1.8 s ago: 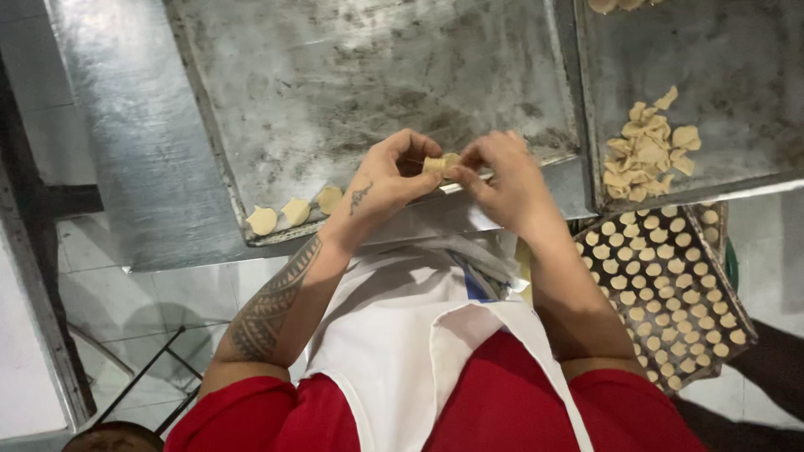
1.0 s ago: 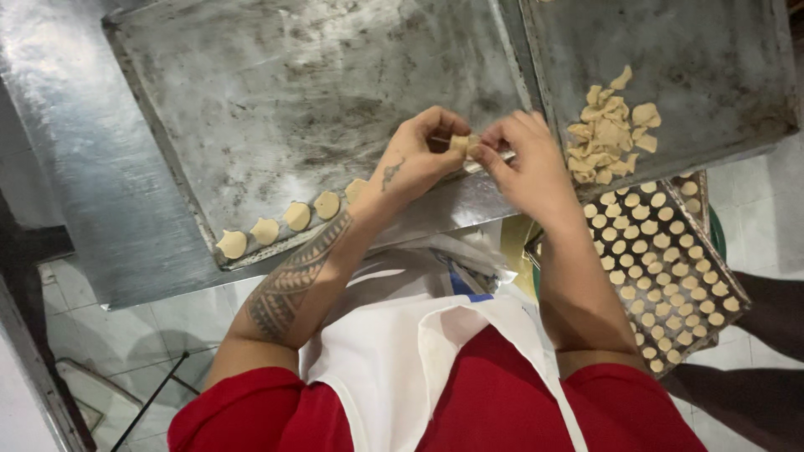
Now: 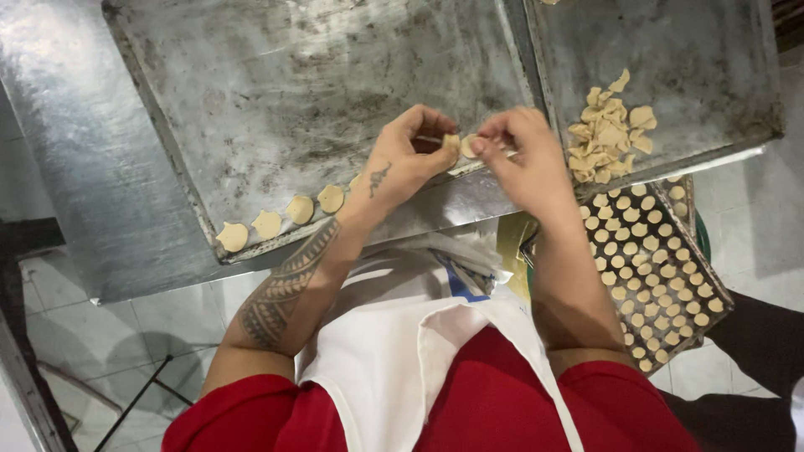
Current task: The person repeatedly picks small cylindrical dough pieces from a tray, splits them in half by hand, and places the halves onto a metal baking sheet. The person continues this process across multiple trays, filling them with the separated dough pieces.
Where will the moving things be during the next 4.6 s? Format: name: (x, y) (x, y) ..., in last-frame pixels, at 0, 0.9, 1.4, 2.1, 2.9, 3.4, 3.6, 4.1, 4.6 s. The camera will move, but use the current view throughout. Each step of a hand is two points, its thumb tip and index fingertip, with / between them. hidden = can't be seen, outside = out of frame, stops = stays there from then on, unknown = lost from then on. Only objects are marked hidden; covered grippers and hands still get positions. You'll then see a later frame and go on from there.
sliced dough cylinder: (451, 146) (421, 151) (303, 193) (235, 219) (259, 206) (284, 192) hidden hidden hidden
round dough slice: (483, 145) (466, 153) stops
round dough slice: hidden (515, 129) (502, 140) stops
left hand: (456, 142)/(452, 132) (423, 153)/(421, 137) (305, 198)/(300, 179) (237, 227)/(223, 207) (262, 211)/(251, 187) (291, 204)/(275, 171) (307, 203)/(294, 166) (351, 212)/(346, 161) (374, 210)/(366, 159)
right hand: (476, 147)/(485, 135) (526, 128)/(539, 128) (312, 196)/(322, 189) (247, 223)/(256, 213) (269, 209)/(276, 201) (313, 183)/(322, 175) (363, 159)/(378, 154) outside outside

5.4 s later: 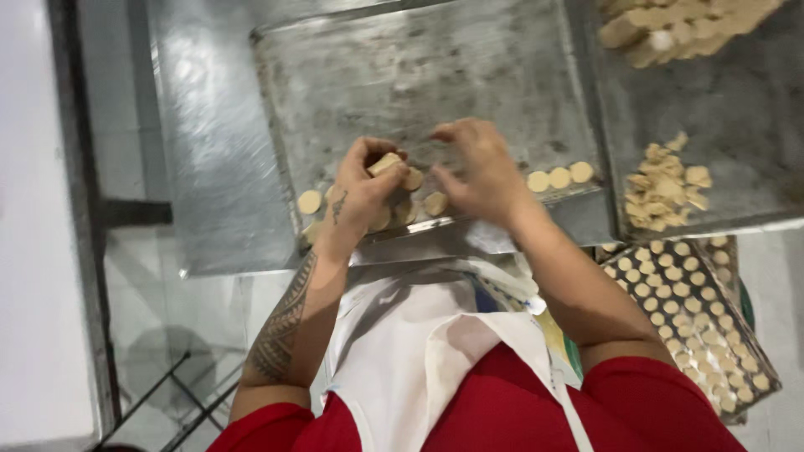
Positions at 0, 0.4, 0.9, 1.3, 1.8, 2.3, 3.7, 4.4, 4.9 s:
sliced dough cylinder: (386, 166) (395, 173) (398, 178) (398, 178) (392, 168) (423, 161) (482, 140) (483, 150) (486, 154)
left hand: (402, 166)/(396, 148) (409, 180)/(405, 152) (414, 187)/(411, 164) (419, 187)/(412, 164) (405, 176)/(407, 153) (435, 169)/(432, 144) (494, 149)/(494, 131) (502, 154)/(500, 146) (497, 156)/(494, 155)
right hand: (437, 171)/(435, 136) (417, 173)/(420, 169) (417, 179)/(418, 181) (419, 177)/(420, 180) (427, 172)/(446, 168) (444, 168)/(455, 164) (520, 151)/(533, 149) (522, 160)/(530, 155) (511, 152)/(509, 153)

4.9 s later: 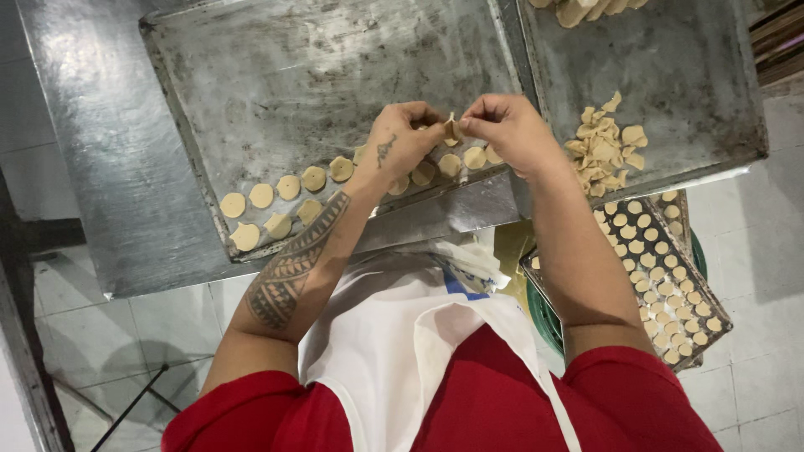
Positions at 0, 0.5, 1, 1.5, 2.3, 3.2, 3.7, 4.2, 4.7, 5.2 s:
sliced dough cylinder: (438, 128) (410, 127) (379, 126) (294, 146) (220, 175) (222, 169) (238, 162) (275, 142) (307, 127) (327, 116)
round dough slice: hidden hidden (502, 113) (480, 119) stops
left hand: (449, 129)/(447, 128) (452, 120)/(456, 125) (386, 131)/(386, 112) (304, 153)/(299, 128) (229, 180)/(224, 159) (227, 172)/(227, 153) (246, 163)/(245, 144) (279, 147)/(275, 130) (309, 130)/(308, 115) (328, 120)/(331, 103)
right hand: (464, 122)/(463, 124) (472, 121)/(476, 117) (502, 103)/(525, 103) (313, 143)/(322, 141) (250, 163)/(257, 155) (245, 169)/(254, 160) (280, 153)/(289, 147) (308, 137)/(323, 131) (320, 129)/(330, 125) (341, 116)/(351, 115)

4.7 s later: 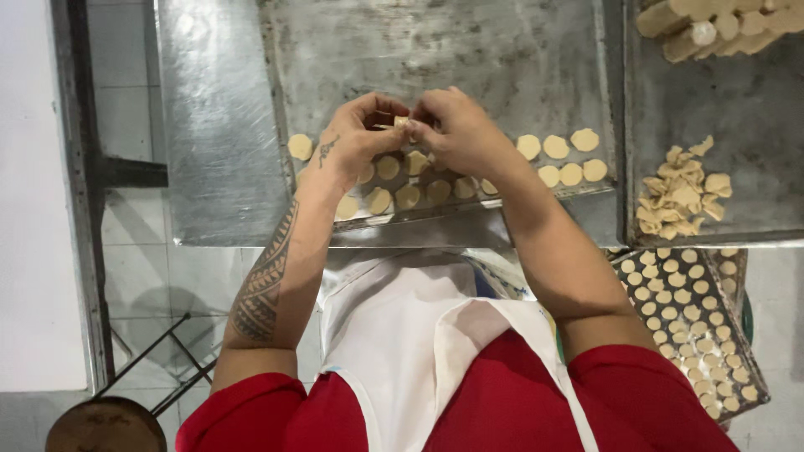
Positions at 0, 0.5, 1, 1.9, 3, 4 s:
sliced dough cylinder: (402, 124) (425, 117) (424, 114) (485, 107) (474, 110) (483, 99)
left hand: (406, 129)/(405, 113) (426, 122)/(429, 105) (424, 121)/(429, 103) (486, 114)/(490, 97) (475, 96)/(478, 100) (485, 98)/(495, 94)
right hand: (413, 128)/(422, 126) (437, 119)/(446, 120) (461, 121)/(469, 118) (490, 109)/(498, 112) (511, 103)/(514, 104) (538, 105)/(549, 103)

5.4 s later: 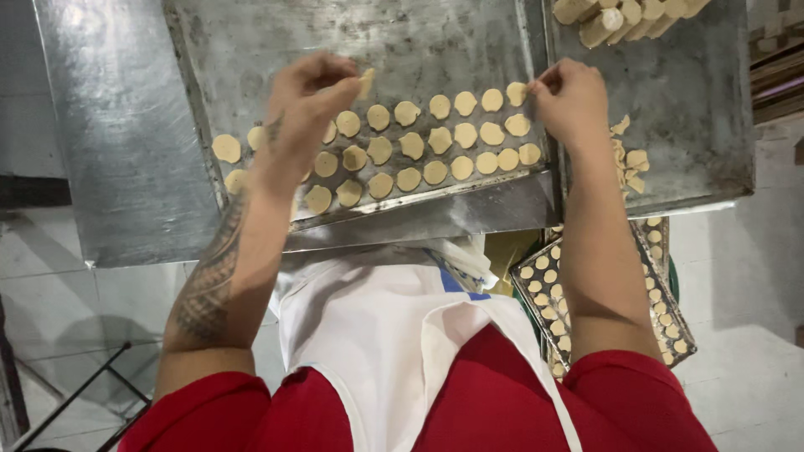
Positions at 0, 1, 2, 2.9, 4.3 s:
sliced dough cylinder: (366, 84) (272, 127) (249, 115) hidden hidden
sliced dough cylinder: hidden hidden hidden (515, 23) (222, 93)
left hand: (357, 83)/(356, 76) (263, 131)/(262, 124) (257, 159)/(242, 103) (361, 99)/(354, 55) (237, 100)/(237, 75)
right hand: (533, 87)/(542, 85) (449, 117)/(452, 91) (668, 57)/(696, 53) (506, 43)/outside (277, 91)/(301, 88)

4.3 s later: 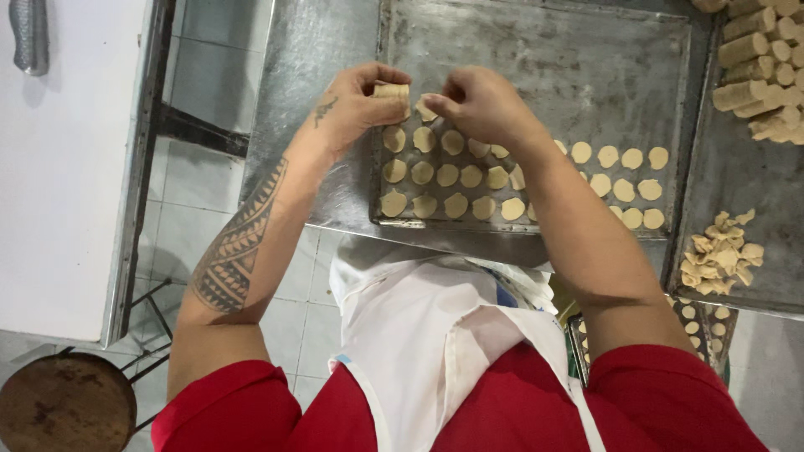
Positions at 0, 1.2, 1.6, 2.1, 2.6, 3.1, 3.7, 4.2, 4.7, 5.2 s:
sliced dough cylinder: (392, 94) (439, 91) (445, 91) (430, 85) hidden hidden (452, 97) (467, 94) (474, 92) (499, 93)
left hand: (406, 104)/(407, 82) (453, 95)/(453, 84) (461, 95)/(460, 83) (438, 90)/(443, 74) (411, 127)/(432, 105) (398, 145)/(421, 124) (466, 111)/(468, 85) (479, 103)/(482, 84) (490, 101)/(489, 83) (512, 94)/(506, 96)
right hand: (430, 103)/(449, 104) (456, 98)/(463, 96) (462, 95)/(472, 96) (449, 104)/(456, 81) (462, 102)/(473, 95) (468, 110)/(477, 111) (482, 98)/(489, 103) (487, 97)/(488, 101) (507, 106)/(522, 114) (516, 94)/(515, 99)

